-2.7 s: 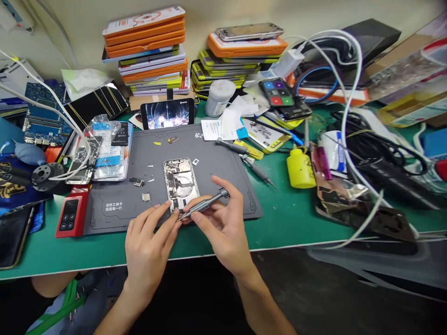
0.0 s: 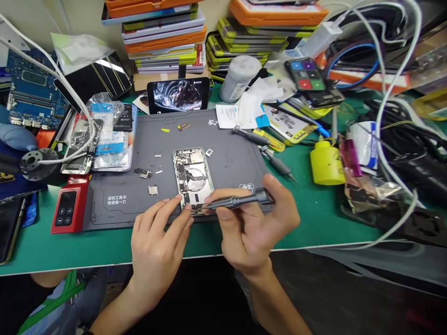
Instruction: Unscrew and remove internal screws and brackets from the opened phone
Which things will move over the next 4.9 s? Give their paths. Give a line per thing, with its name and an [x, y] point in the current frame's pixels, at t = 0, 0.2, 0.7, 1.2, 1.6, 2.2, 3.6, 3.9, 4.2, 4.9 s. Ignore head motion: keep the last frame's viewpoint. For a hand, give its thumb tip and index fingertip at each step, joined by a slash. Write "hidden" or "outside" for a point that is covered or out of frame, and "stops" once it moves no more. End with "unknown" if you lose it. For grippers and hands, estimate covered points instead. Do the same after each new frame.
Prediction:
dark gray precision screwdriver: [234, 202] [231, 207] [229, 211] [243, 203] [224, 200] [220, 200] [218, 203] [214, 209] [211, 201] [202, 218]
left hand: [185, 218]/[190, 208] [187, 219]/[190, 208] [184, 219]/[190, 208] [184, 218]/[191, 208] [184, 218]/[190, 207] [183, 218]/[191, 208] [183, 218]/[191, 209] [182, 219]/[189, 209] [181, 219]/[189, 210] [140, 208]/[143, 205]
right hand: [215, 210]/[260, 181] [215, 216]/[261, 187] [211, 219]/[256, 192] [215, 210]/[275, 186] [206, 206]/[245, 186] [203, 204]/[236, 184] [215, 206]/[217, 186] [220, 209]/[220, 191] [204, 204]/[226, 182] [199, 217]/[188, 209]

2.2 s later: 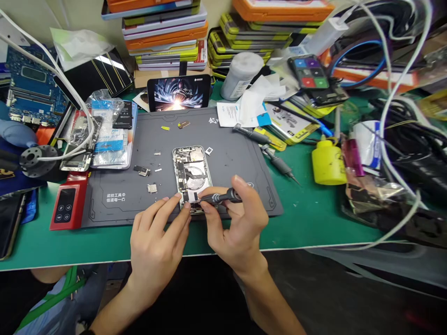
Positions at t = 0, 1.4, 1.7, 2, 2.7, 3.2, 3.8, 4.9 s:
dark gray precision screwdriver: [219, 198] [216, 201] [212, 207] [210, 199] [200, 216] [187, 228] [216, 209] [214, 210]
left hand: [182, 217]/[189, 207] [181, 217]/[189, 207] [180, 217]/[188, 208] [180, 217]/[187, 208] [139, 206]/[142, 202] [142, 210]/[144, 206] [179, 222]/[187, 223] [179, 229]/[193, 214]
right hand: [202, 202]/[234, 183] [214, 204]/[215, 185] [219, 208]/[218, 189] [203, 203]/[223, 180] [197, 215]/[186, 207] [193, 228]/[175, 226] [220, 212]/[228, 183] [221, 209]/[226, 181]

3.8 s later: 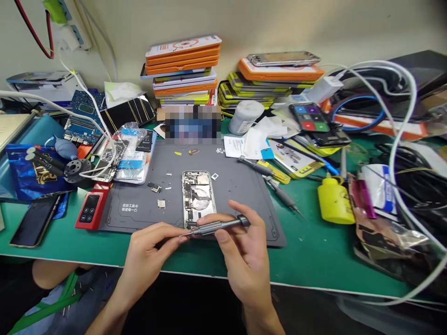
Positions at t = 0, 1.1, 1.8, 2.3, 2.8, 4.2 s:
dark gray precision screwdriver: [217, 226] [215, 227] [217, 228] [216, 226] [253, 224] [196, 215]
left hand: [184, 235]/[192, 237] [183, 241]/[197, 229] [183, 242]/[197, 228] [185, 241]/[197, 233] [179, 236]/[179, 249] [179, 238]/[175, 257]
right hand: [220, 230]/[228, 205] [223, 228]/[228, 203] [224, 229]/[229, 204] [220, 231]/[224, 205] [247, 226]/[277, 204] [194, 220]/[199, 201]

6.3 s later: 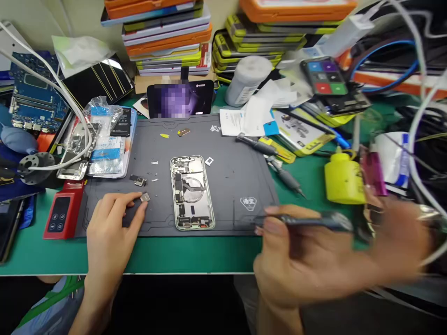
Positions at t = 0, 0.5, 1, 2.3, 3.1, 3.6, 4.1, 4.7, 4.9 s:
gray precision screwdriver: [287, 178] [287, 178] [287, 178] [276, 209] [257, 244] [236, 230] [225, 227] stops
left hand: [143, 204]/[141, 195] [144, 211]/[144, 200] [147, 215]/[150, 213] [169, 232]/[165, 238] [157, 235]/[158, 247] [181, 244]/[193, 241] [182, 245]/[192, 242] [184, 249]/[193, 247] [186, 251]/[195, 243]

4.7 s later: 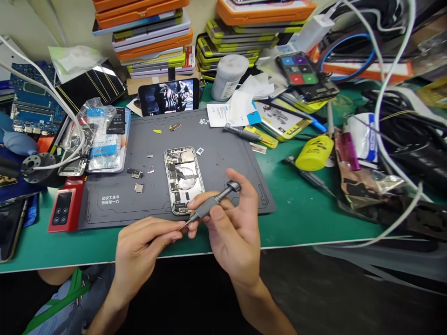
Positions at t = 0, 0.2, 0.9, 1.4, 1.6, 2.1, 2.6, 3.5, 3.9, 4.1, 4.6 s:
gray precision screwdriver: [212, 203] [210, 203] [197, 209] [192, 209] [190, 209] [180, 212] [214, 205] [221, 210] [218, 213] stops
left hand: [179, 230]/[187, 227] [181, 231]/[188, 223] [162, 224]/[161, 249] [164, 225]/[166, 244] [166, 225]/[166, 244] [166, 225]/[167, 245] [171, 224]/[173, 232] [177, 231]/[187, 226] [178, 234]/[187, 233] [178, 235]/[187, 235] [181, 240]/[189, 237]
right hand: [215, 207]/[226, 173] [216, 204]/[222, 171] [192, 214]/[207, 201] [191, 214]/[191, 198] [190, 214]/[190, 198] [187, 220]/[185, 203] [197, 215]/[229, 190] [215, 217]/[249, 179] [216, 218]/[241, 177] [218, 219]/[241, 178] [217, 221]/[237, 177]

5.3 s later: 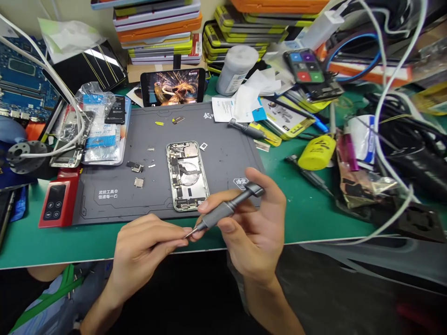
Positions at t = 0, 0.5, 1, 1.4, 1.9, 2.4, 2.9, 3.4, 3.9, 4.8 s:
gray precision screwdriver: [224, 210] [224, 209] [223, 209] [222, 208] [222, 208] [222, 208] [222, 208] [240, 191] [208, 201] [218, 204]
left hand: [186, 240]/[191, 240] [187, 239]/[191, 238] [189, 242]/[194, 237] [189, 243]/[196, 237] [189, 243]/[196, 240] [189, 243]/[198, 239] [189, 245]/[200, 238] [174, 231]/[183, 231] [128, 216]/[137, 225] [142, 219]/[150, 217]
right hand: [223, 222]/[251, 173] [221, 221]/[250, 176] [222, 220]/[250, 174] [222, 218]/[248, 171] [222, 218]/[246, 172] [221, 218]/[246, 171] [225, 215]/[246, 170] [232, 195]/[280, 163] [198, 206]/[225, 182] [199, 210]/[236, 187]

